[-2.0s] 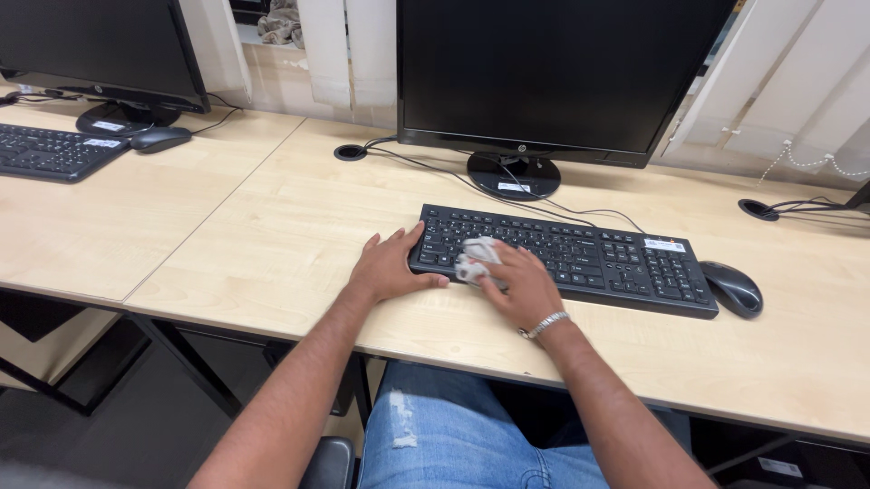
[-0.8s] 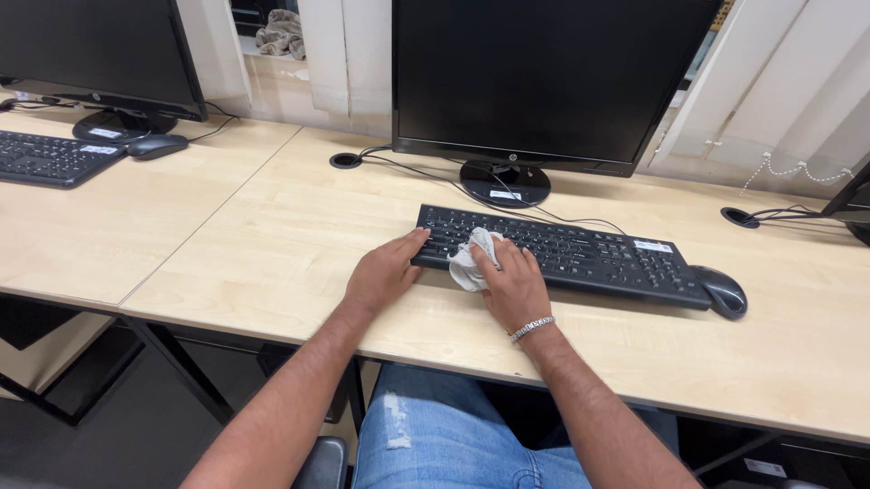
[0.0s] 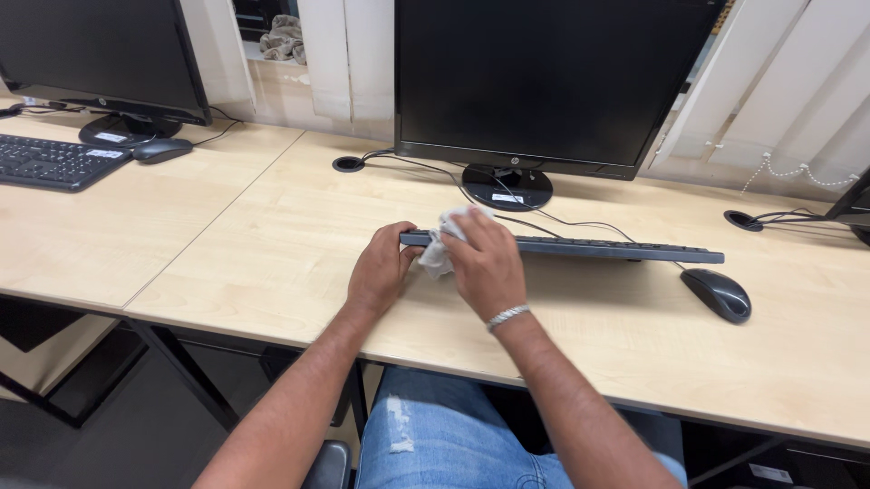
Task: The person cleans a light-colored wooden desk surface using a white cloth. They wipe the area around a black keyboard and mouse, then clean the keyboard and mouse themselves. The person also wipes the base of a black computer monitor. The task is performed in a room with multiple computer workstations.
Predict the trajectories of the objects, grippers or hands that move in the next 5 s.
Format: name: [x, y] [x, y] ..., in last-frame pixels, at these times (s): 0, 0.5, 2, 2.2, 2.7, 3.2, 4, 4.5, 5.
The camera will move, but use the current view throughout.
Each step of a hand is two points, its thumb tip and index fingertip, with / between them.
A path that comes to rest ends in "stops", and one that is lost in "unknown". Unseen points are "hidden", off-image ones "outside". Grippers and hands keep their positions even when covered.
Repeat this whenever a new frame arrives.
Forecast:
black keyboard: [560, 247] [548, 240] [526, 253] [524, 251] [534, 253] [515, 260] [524, 269] [528, 280] [549, 240]
white cloth: [447, 242] [495, 244] [517, 259] [564, 266] [536, 262] [672, 298] [583, 268] [587, 275] [613, 214]
left hand: [417, 246]/[410, 225] [409, 233]/[398, 223] [490, 267]/[498, 240] [496, 264]/[497, 245] [501, 266]/[506, 246] [486, 285]/[492, 261] [501, 284]/[504, 254] [512, 294]/[492, 247] [526, 250]/[516, 200]
right hand: [449, 250]/[443, 235] [502, 248]/[495, 231] [529, 273]/[517, 251] [574, 281]/[562, 259] [546, 277]/[532, 258] [681, 300]/[669, 285] [591, 277]/[579, 258] [599, 282]/[582, 257] [621, 225]/[607, 195]

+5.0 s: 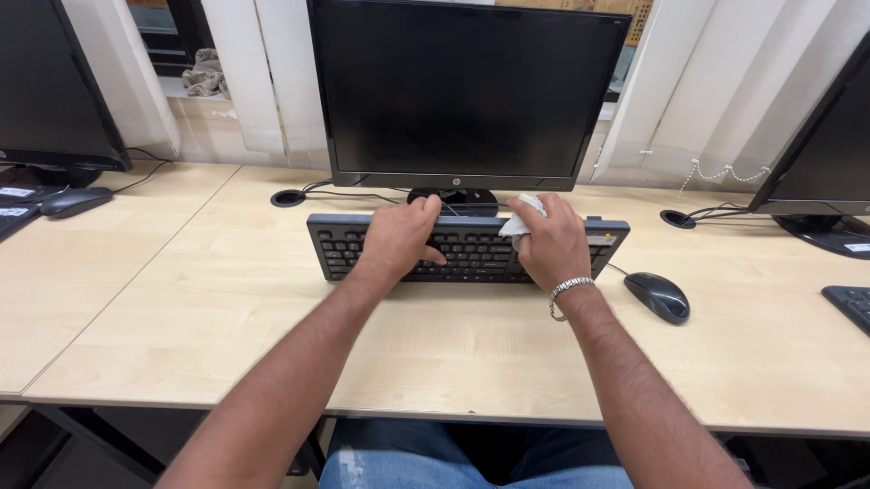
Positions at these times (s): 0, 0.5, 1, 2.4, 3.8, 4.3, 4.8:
black keyboard: [468, 249] [481, 274] [473, 274] [475, 270] [481, 267] [463, 266] [460, 267]
white cloth: [521, 219] [494, 280] [480, 293] [483, 289] [592, 300] [533, 268] [491, 247]
left hand: [444, 263]/[427, 213] [459, 305]/[451, 268] [459, 301]/[445, 263] [359, 264]/[346, 250] [552, 294]/[552, 271] [386, 246]/[350, 234] [367, 238]/[352, 239]
right hand: [530, 228]/[512, 200] [499, 279]/[493, 251] [481, 292]/[480, 270] [489, 290]/[486, 266] [596, 302]/[600, 278] [557, 248]/[545, 253] [493, 246]/[509, 246]

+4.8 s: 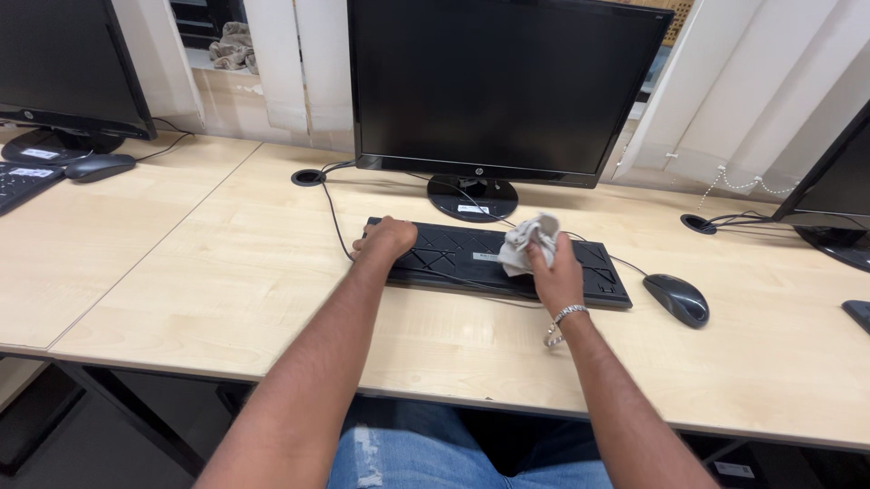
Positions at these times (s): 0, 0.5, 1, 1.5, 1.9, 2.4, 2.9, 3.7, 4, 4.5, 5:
black keyboard: [493, 262] [499, 264] [511, 264] stops
white cloth: [526, 244] [516, 250] [513, 244] [495, 248] [473, 229] [458, 240] [470, 244] [485, 236] [478, 250] [488, 251] [476, 258]
left hand: [402, 226]/[386, 227] [403, 238]/[389, 235] [389, 227]/[383, 237] [387, 232]/[373, 247] [453, 221]/[432, 194] [427, 206]/[430, 209] [464, 223]/[445, 208] [441, 180]/[470, 205] [498, 203]/[503, 205] [466, 228]/[465, 225] [450, 226]/[460, 222]
right hand: [529, 244]/[545, 246] [530, 243]/[533, 243] [536, 236]/[531, 244] [515, 244]/[514, 256] [490, 228]/[479, 219] [479, 225]/[491, 210] [484, 222]/[480, 209] [499, 232]/[500, 197] [508, 209]/[515, 179] [524, 223]/[521, 218] [508, 250]/[508, 230]

